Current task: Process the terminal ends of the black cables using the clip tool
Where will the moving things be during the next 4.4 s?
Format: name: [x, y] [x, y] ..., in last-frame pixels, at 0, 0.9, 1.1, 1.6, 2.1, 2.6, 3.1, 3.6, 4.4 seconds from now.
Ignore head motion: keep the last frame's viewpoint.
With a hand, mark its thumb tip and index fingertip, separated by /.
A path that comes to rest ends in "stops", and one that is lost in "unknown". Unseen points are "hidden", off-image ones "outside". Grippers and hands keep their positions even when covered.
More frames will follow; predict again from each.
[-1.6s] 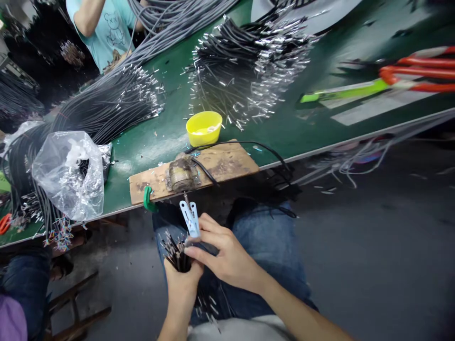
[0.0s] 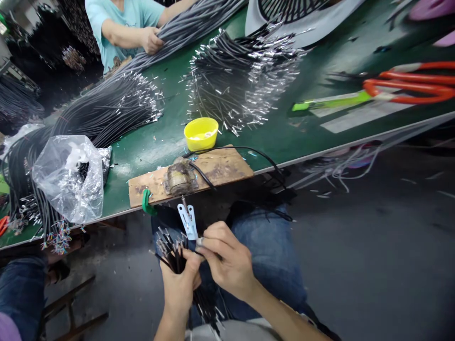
bundle of short black cables: [188, 277] [177, 265] [175, 271] [182, 278] [185, 277] [185, 276] [180, 277] [177, 275] [188, 278]
left hand: [194, 253]/[198, 265] [191, 246]/[189, 253] [192, 255]/[188, 257] [192, 253]/[192, 245] [194, 253]/[193, 257] [185, 249]/[194, 264] [191, 255]/[201, 261] [190, 251]/[196, 265] [186, 249]/[194, 265]
right hand: [198, 242]/[198, 253] [191, 198]/[182, 222] [205, 199]/[194, 216] [195, 238]/[199, 248] [190, 236]/[194, 255] [197, 244]/[191, 248] [202, 245]/[197, 255] [199, 242]/[198, 245] [203, 240]/[202, 248]

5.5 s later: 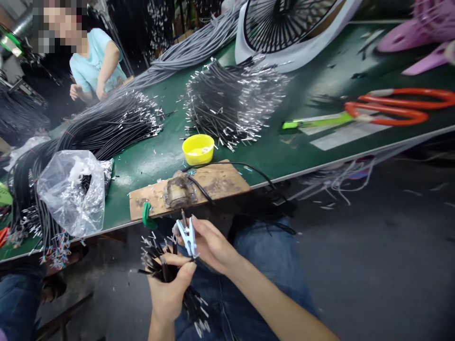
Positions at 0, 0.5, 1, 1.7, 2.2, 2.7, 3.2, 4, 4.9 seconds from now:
bundle of short black cables: [174, 280] [177, 289] [188, 297] [189, 298] [183, 296] [176, 293] [175, 282] [183, 297] [186, 298]
left hand: [190, 259]/[192, 266] [188, 265]/[193, 261] [191, 271]/[190, 280] [186, 266]/[196, 286] [197, 271]/[199, 280] [195, 275]/[190, 275] [192, 261]/[189, 262] [194, 271]/[190, 273] [198, 271]/[197, 289]
right hand: [190, 215]/[179, 235] [208, 241]/[210, 248] [196, 255]/[198, 271] [194, 258]/[189, 262] [201, 261]/[196, 272] [195, 223]/[186, 236] [200, 214]/[185, 235] [194, 255]/[194, 271] [200, 258]/[200, 268]

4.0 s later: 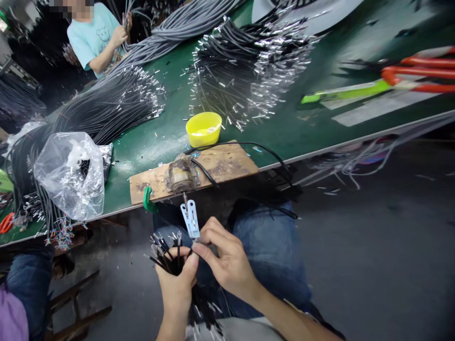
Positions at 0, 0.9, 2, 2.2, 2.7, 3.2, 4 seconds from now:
bundle of short black cables: [182, 276] [185, 277] [180, 270] [179, 268] [172, 261] [175, 271] [182, 276]
left hand: [194, 252]/[189, 254] [198, 252]/[196, 268] [197, 256]/[196, 260] [200, 257]/[196, 261] [189, 242]/[190, 247] [192, 250]/[193, 249] [204, 263]/[207, 268]
right hand: [193, 237]/[193, 252] [200, 240]/[200, 250] [211, 251]/[203, 256] [199, 225]/[197, 231] [192, 204]/[177, 214] [210, 218]/[210, 223] [203, 249]/[216, 260]

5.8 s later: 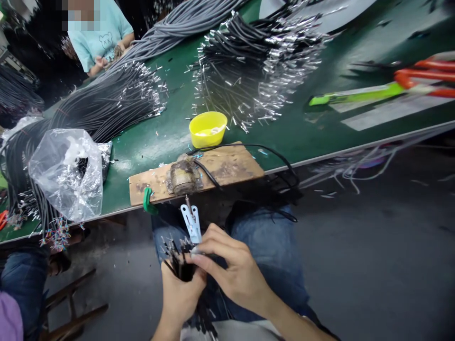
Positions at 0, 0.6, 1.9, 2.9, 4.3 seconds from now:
bundle of short black cables: [187, 278] [183, 277] [168, 274] [168, 268] [188, 284]
left hand: [203, 262]/[200, 267] [190, 252]/[193, 264] [181, 252]/[180, 260] [185, 253]/[185, 253] [192, 260]/[196, 271]
right hand: [193, 250]/[197, 262] [203, 243]/[197, 260] [199, 216]/[182, 228] [192, 208]/[177, 222] [199, 246]/[196, 259]

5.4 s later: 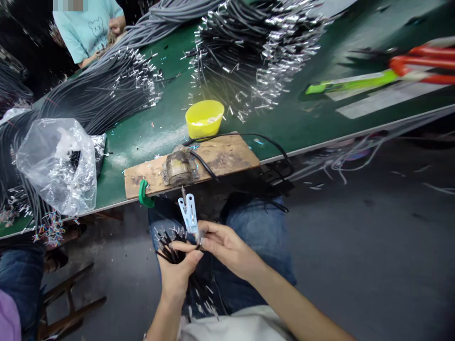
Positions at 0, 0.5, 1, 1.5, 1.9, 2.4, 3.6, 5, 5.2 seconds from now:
bundle of short black cables: [183, 265] [167, 263] [171, 260] [182, 269] [190, 270] [187, 271] [185, 268] [171, 257] [171, 257]
left hand: [200, 249]/[197, 252] [189, 250]/[187, 252] [191, 244]/[189, 248] [199, 253]/[193, 230] [204, 253]/[198, 250] [192, 246]/[194, 256] [202, 246]/[192, 263] [191, 241]/[187, 246] [191, 242]/[187, 248]
right hand: [198, 238]/[196, 241] [188, 196]/[183, 215] [199, 192]/[187, 214] [185, 259]/[179, 259] [192, 243]/[198, 251] [199, 236]/[200, 252] [196, 230]/[198, 242] [191, 193]/[178, 211] [199, 187]/[177, 208]

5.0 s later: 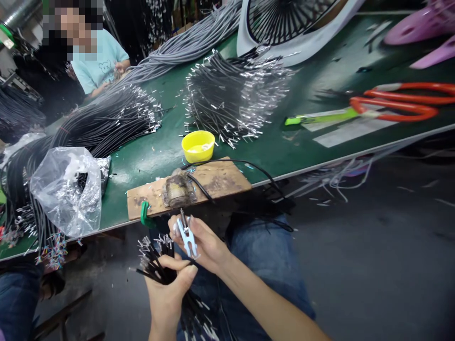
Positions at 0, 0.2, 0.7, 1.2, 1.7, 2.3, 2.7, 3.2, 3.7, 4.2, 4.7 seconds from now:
bundle of short black cables: [173, 282] [173, 282] [179, 295] [181, 291] [194, 296] [189, 295] [189, 297] [182, 294] [171, 288] [173, 284] [182, 292]
left hand: [192, 265]/[188, 270] [193, 266]/[189, 272] [190, 275]/[192, 283] [194, 264]/[190, 251] [210, 283]/[206, 283] [193, 270]/[201, 282] [189, 266]/[198, 284] [198, 273]/[204, 283] [194, 272]/[193, 274] [192, 267]/[190, 269] [200, 276]/[211, 282]
right hand: [189, 218]/[179, 233] [197, 211]/[178, 230] [202, 256]/[197, 256] [196, 254]/[196, 262] [193, 274]/[203, 289] [197, 257]/[197, 276] [193, 260]/[194, 266] [202, 266]/[200, 273] [188, 219]/[176, 229] [195, 212]/[178, 228] [190, 265]/[192, 270]

